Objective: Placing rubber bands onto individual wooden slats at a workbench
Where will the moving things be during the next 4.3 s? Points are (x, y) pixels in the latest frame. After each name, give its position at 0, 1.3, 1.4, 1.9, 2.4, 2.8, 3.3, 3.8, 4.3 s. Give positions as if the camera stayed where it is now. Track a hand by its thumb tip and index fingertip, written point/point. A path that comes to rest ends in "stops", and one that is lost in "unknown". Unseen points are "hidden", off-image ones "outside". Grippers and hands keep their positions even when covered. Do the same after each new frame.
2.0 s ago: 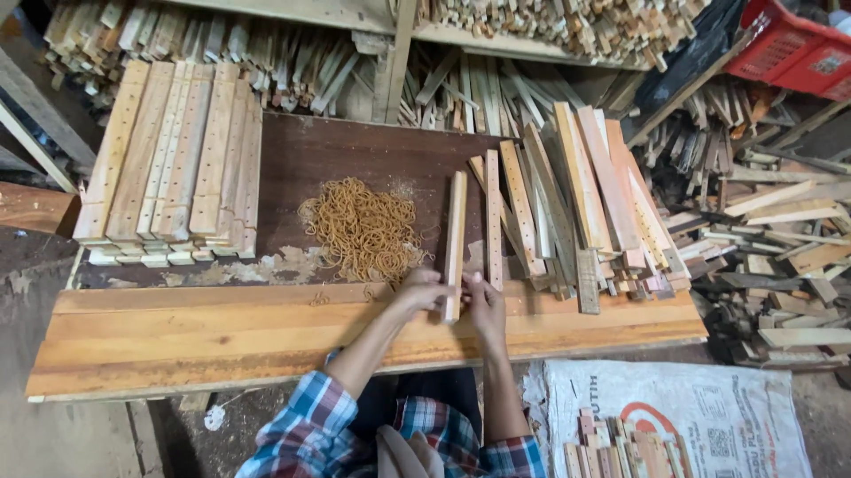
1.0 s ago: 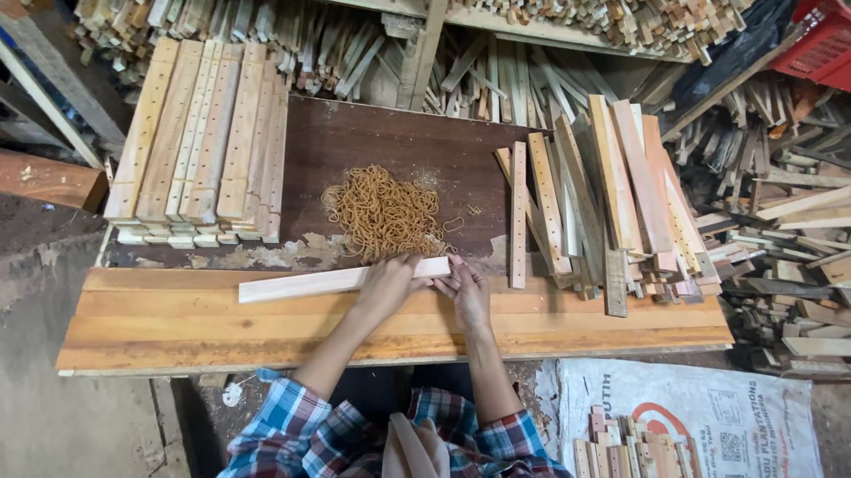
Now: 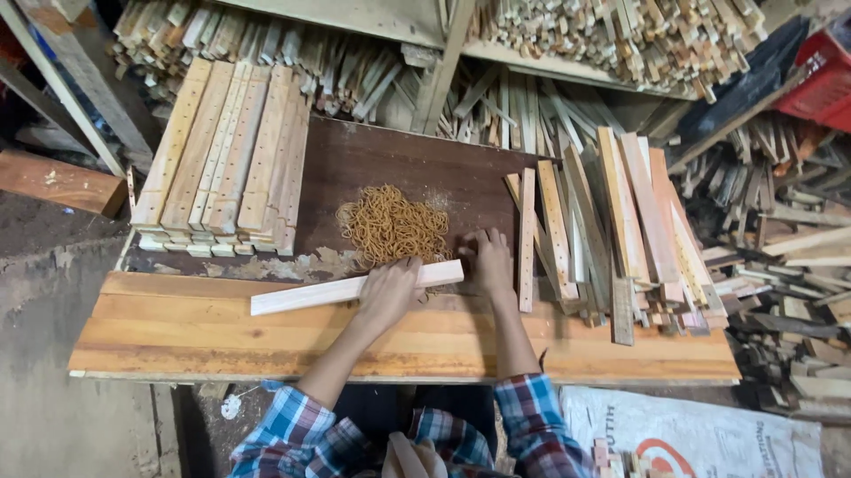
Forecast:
pale wooden slat pair: (356, 288) (366, 286) (366, 286) (365, 288) (368, 297) (388, 272) (412, 245) (369, 284) (363, 287)
tan rubber band: (468, 250) (444, 294) (449, 289) (445, 293) (451, 286) (408, 289) (351, 294) (291, 298) (291, 298)
left hand: (419, 297)/(416, 279) (429, 292)/(425, 271) (426, 292)/(424, 271) (428, 294)/(429, 268) (434, 306)/(436, 277) (468, 317)/(453, 264) (391, 227)/(426, 212) (421, 293)/(404, 276) (413, 299)/(404, 277)
right hand: (462, 252)/(471, 244) (459, 296)/(467, 280) (485, 275)/(471, 275) (439, 331)/(449, 328) (464, 281)/(458, 272) (478, 300)/(475, 303) (449, 318)/(440, 315) (471, 254)/(460, 244) (440, 225)/(437, 219)

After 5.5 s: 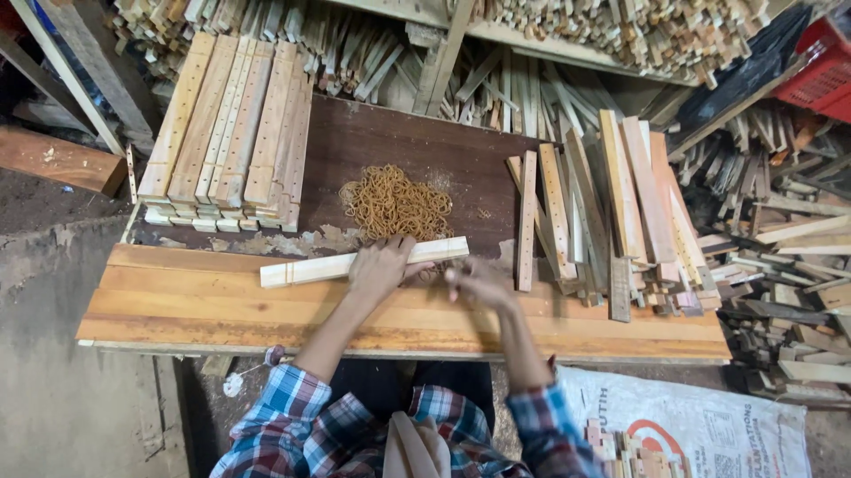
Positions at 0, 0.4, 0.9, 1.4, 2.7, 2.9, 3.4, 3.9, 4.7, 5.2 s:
pale wooden slat pair: (364, 263) (374, 269) (362, 253) (352, 175) (313, 159) stops
orange-tan drilled slat pair: (556, 210) (556, 210) (556, 210) (556, 210) (556, 210) (556, 210) (557, 205) (549, 211) (501, 228) (371, 261)
pinkish drilled wooden slat: (527, 220) (527, 220) (527, 220) (527, 220) (527, 210) (523, 221) (507, 229) (502, 218) (494, 218) (494, 218)
tan rubber band: (289, 274) (301, 308) (282, 229) hidden hidden hidden hidden hidden hidden hidden
tan rubber band: (447, 259) (454, 256) (437, 277) hidden hidden hidden (310, 197) stops
left hand: (429, 270)/(406, 252) (441, 257)/(413, 250) (422, 292)/(414, 259) (356, 244)/(365, 206) (497, 269)/(505, 252) (511, 255)/(506, 253) (506, 258)/(499, 248) (505, 242)/(496, 224) (454, 289)/(454, 261) (382, 283)/(381, 246)
right hand: (444, 274)/(447, 277) (492, 280)/(483, 258) (453, 265)/(447, 261) (370, 233)/(372, 205) (524, 254)/(532, 257) (503, 270)/(513, 266) (551, 269)/(566, 269) (548, 271)/(559, 266) (552, 245)/(545, 231) (465, 254)/(463, 258)

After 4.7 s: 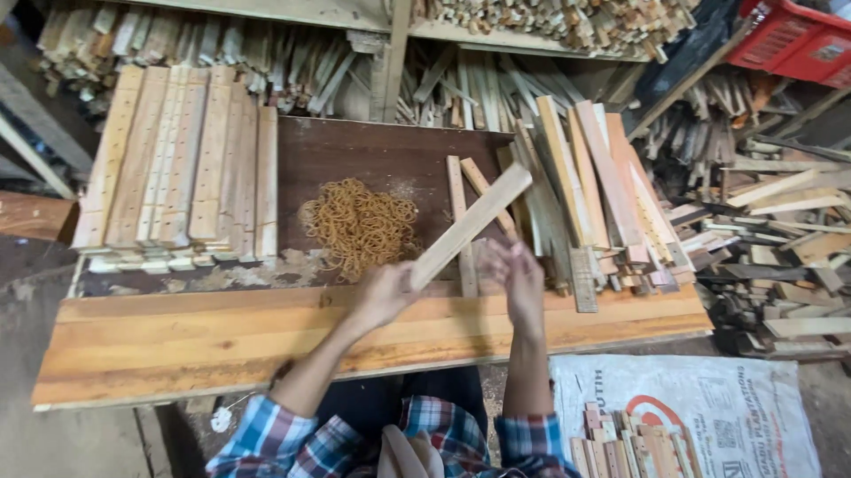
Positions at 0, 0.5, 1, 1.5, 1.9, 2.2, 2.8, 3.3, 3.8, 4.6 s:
orange-tan drilled slat pair: (465, 231) (338, 281) (321, 283) (319, 285) (317, 285) (311, 285) (324, 284) (324, 298) (377, 230) (390, 235)
tan rubber band: hidden hidden (384, 216) (423, 232) (439, 257) (412, 269) (401, 288) (412, 283) hidden hidden
left hand: (424, 300)/(422, 271) (352, 302)/(347, 264) (373, 289)/(373, 272) (379, 286)/(374, 271) (377, 288)/(372, 272) (370, 286)/(367, 273) (381, 266)/(387, 238) (380, 290)/(391, 286) (384, 246)/(383, 225) (395, 233)/(397, 221)
right hand: (516, 244)/(509, 230) (433, 262)/(431, 266) (384, 219)/(389, 226) (420, 232)/(427, 226) (442, 255)/(446, 244) (410, 268)/(414, 251) (416, 315)/(405, 333) (425, 271)/(420, 269) (436, 297)/(428, 292) (382, 273)/(385, 287)

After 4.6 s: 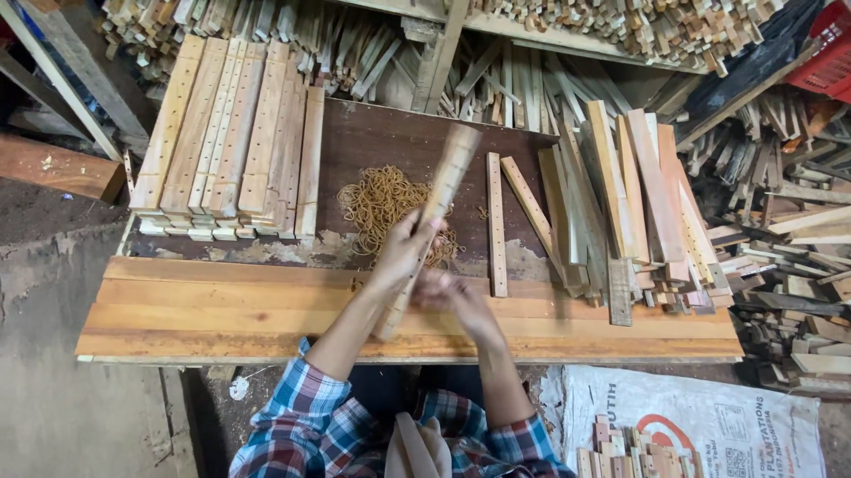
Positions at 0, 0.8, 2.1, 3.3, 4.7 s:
orange-tan drilled slat pair: (428, 228) (355, 270) (359, 282) (366, 282) (334, 152)
tan rubber band: hidden (288, 279) (284, 289) (294, 261) hidden
tan rubber band: hidden (459, 228) (449, 281) (452, 304) hidden
left hand: (435, 228)/(436, 215) (418, 282)/(411, 265) (428, 286)/(435, 255) (430, 317)/(441, 285) (344, 206)/(346, 202)
right hand: (420, 266)/(419, 280) (461, 221)/(456, 217) (435, 293)/(444, 268) (453, 299)/(447, 299) (361, 207)/(355, 188)

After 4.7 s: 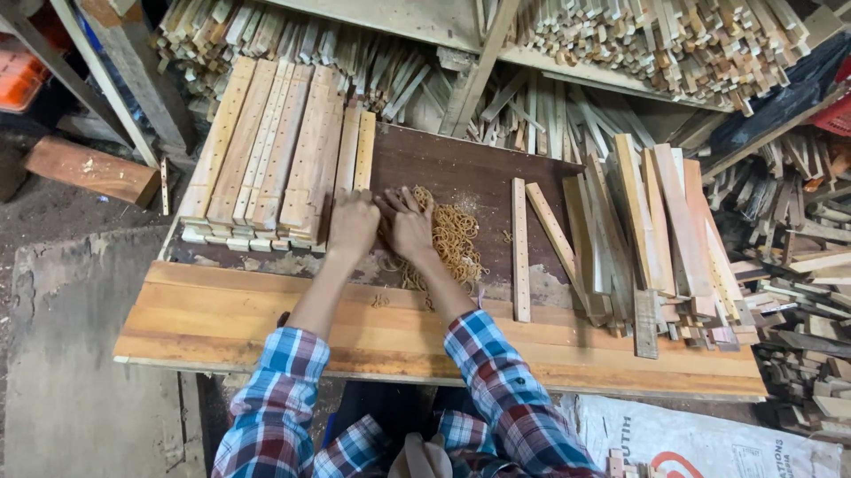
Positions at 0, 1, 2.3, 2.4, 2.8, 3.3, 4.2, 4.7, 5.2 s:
cream-yellow drilled slat pair: (640, 211) (640, 211) (615, 209) (617, 216) (639, 244) (622, 251) (437, 281) (393, 291) (390, 299)
left hand: (368, 222)/(370, 219) (508, 273)/(502, 259) (520, 293)/(513, 271) (521, 295)/(513, 271) (541, 292)/(535, 275) (618, 289)/(610, 301) (406, 311)/(414, 292) (448, 313)/(447, 275) (458, 314)/(444, 297)
right hand: (383, 224)/(379, 205) (504, 276)/(511, 284) (614, 278)/(639, 261) (613, 290)/(639, 273) (631, 323)/(656, 314) (604, 323)/(608, 320) (551, 267)/(530, 258) (488, 286)/(493, 276) (490, 234)/(486, 227)

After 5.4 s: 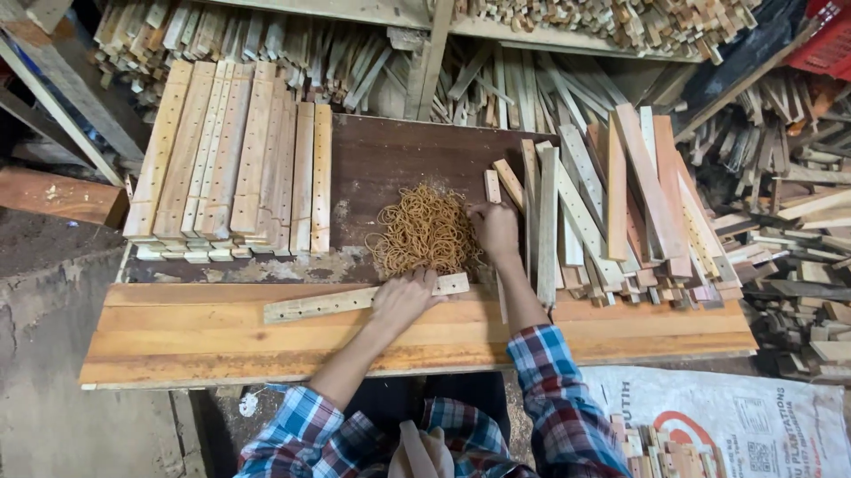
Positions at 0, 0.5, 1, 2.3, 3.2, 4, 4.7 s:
cream-yellow drilled slat pair: (366, 297) (364, 300) (358, 300) (381, 272) (394, 273) (378, 288) (374, 287)
tan rubber band: (473, 216) (480, 214) (467, 258) (458, 308) (321, 291) (313, 300) (306, 298)
tan rubber band: hidden hidden hidden hidden hidden (435, 190) (492, 247)
left hand: (439, 307)/(424, 289) (437, 308)/(422, 290) (438, 304)/(421, 286) (454, 335)/(463, 263) (424, 281)/(420, 257) (424, 294)/(415, 275) (433, 299)/(416, 273)
right hand: (472, 219)/(468, 215) (475, 206)/(476, 208) (462, 264)/(460, 240) (465, 303)/(460, 291) (497, 236)/(489, 222) (431, 187)/(433, 188) (487, 245)/(493, 238)

